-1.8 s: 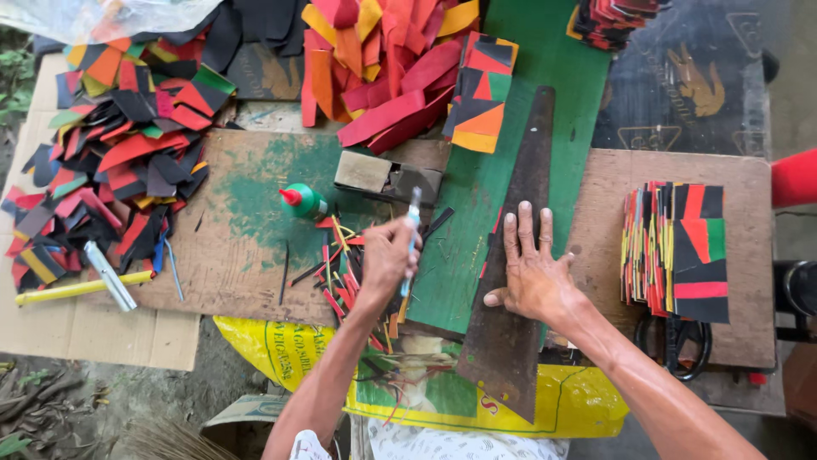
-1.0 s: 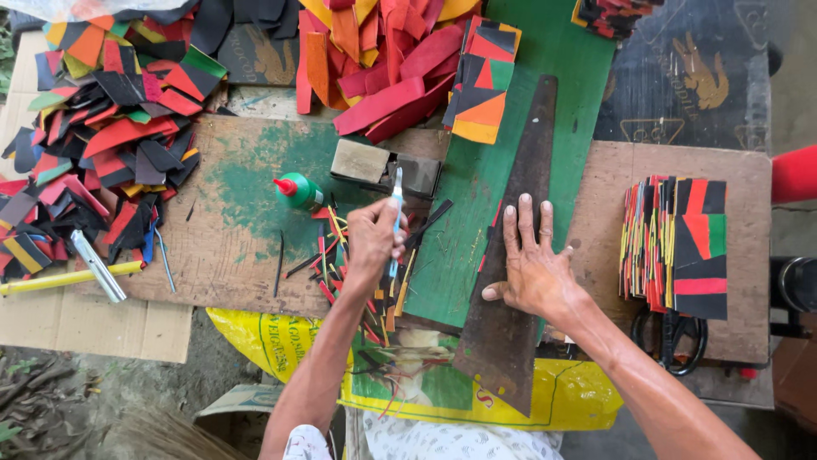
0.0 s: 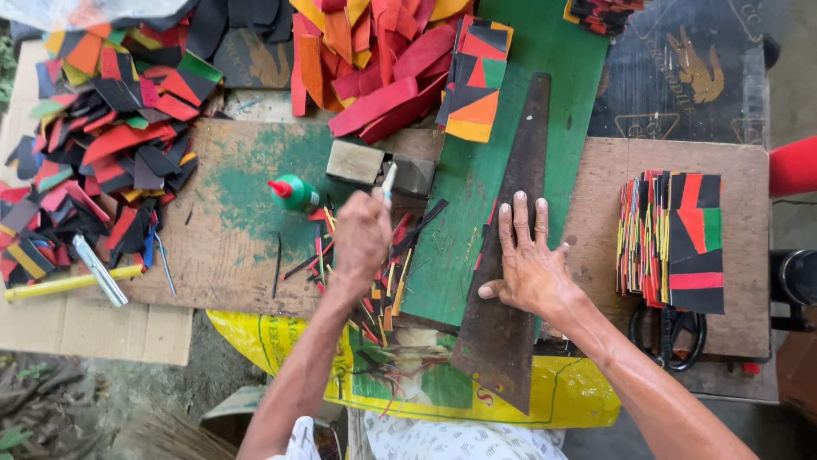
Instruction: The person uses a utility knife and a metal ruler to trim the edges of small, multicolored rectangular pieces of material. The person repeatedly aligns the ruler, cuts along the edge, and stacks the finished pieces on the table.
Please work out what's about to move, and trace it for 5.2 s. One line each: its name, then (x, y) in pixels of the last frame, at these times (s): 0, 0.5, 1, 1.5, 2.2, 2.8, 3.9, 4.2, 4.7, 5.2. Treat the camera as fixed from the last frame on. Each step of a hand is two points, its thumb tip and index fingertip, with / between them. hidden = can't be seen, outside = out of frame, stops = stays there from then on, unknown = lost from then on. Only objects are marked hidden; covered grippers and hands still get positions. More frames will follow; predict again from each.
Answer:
light blue utility knife: (383, 204) (406, 219) (397, 211) (388, 204) (400, 211) (396, 214) (410, 234) (390, 216) (378, 203) (392, 234)
left hand: (393, 206)/(387, 216) (404, 210)/(398, 204) (401, 212)/(397, 221) (395, 205)/(394, 214) (399, 209)/(394, 202) (400, 215)/(394, 197) (405, 208)/(415, 224) (393, 204)/(404, 217) (383, 202)/(381, 214) (391, 211)/(402, 227)

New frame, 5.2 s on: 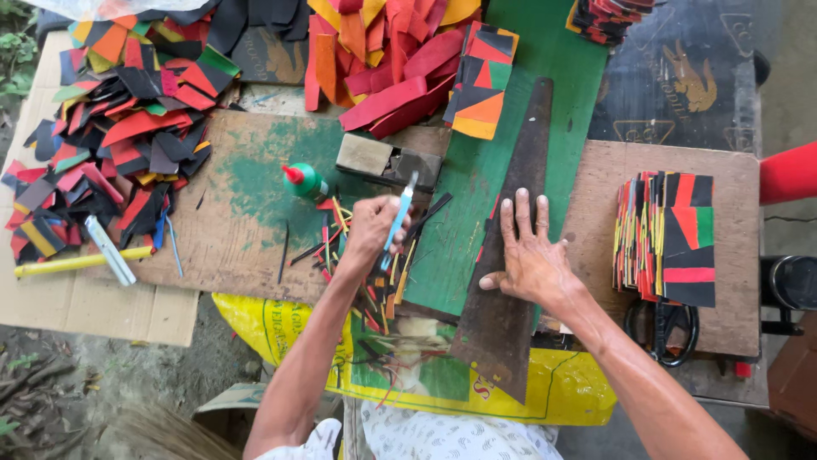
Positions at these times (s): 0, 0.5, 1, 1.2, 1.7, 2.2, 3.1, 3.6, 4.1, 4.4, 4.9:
light blue utility knife: (400, 220) (417, 340) (376, 314) (421, 283) (488, 227) (491, 223) (488, 227) (482, 245) (474, 271) (472, 272) (464, 298)
left hand: (400, 197)/(410, 213) (413, 316)/(422, 337) (382, 321)/(385, 313) (426, 284)/(429, 272) (492, 221)/(493, 215) (495, 217)/(497, 218) (490, 224)/(488, 229) (485, 245)/(483, 248) (477, 273)/(477, 271) (474, 274)/(475, 273) (465, 303)/(467, 293)
right hand: (483, 288)/(508, 201) (482, 285)/(508, 199) (489, 283)/(514, 203) (482, 283)/(507, 207) (494, 280)/(504, 208) (493, 280)/(503, 209) (496, 279)/(501, 209) (491, 279)/(501, 209) (485, 277)/(488, 231) (482, 294)/(486, 239) (479, 293)/(485, 238)

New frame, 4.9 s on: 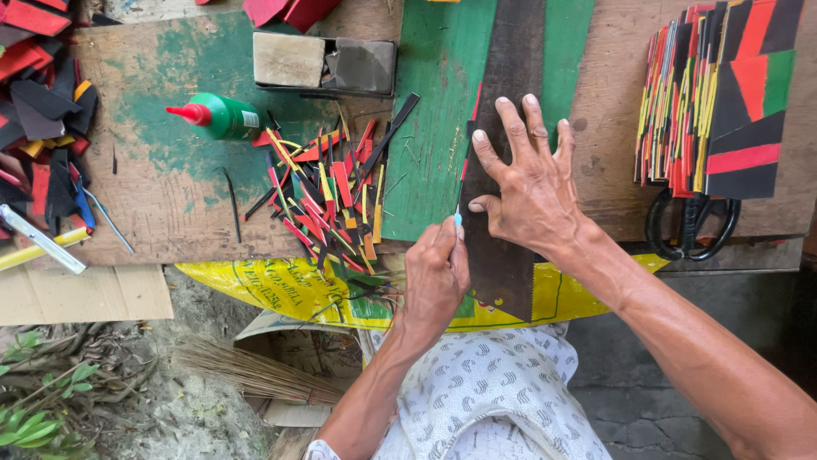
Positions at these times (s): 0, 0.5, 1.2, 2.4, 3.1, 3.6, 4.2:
light blue utility knife: (457, 226) (453, 244) (455, 173) (476, 123) (468, 166) (462, 184) (453, 224)
left hand: (460, 232)/(461, 219) (452, 258)/(453, 240) (455, 175)/(458, 162) (477, 125)/(478, 125) (469, 172)/(468, 175) (464, 194)/(465, 197) (454, 232)/(457, 225)
right hand: (477, 211)/(477, 138) (474, 213)/(480, 135) (479, 195)/(488, 107) (495, 189)/(492, 93) (487, 191)/(492, 95) (482, 204)/(477, 121) (475, 209)/(473, 121)

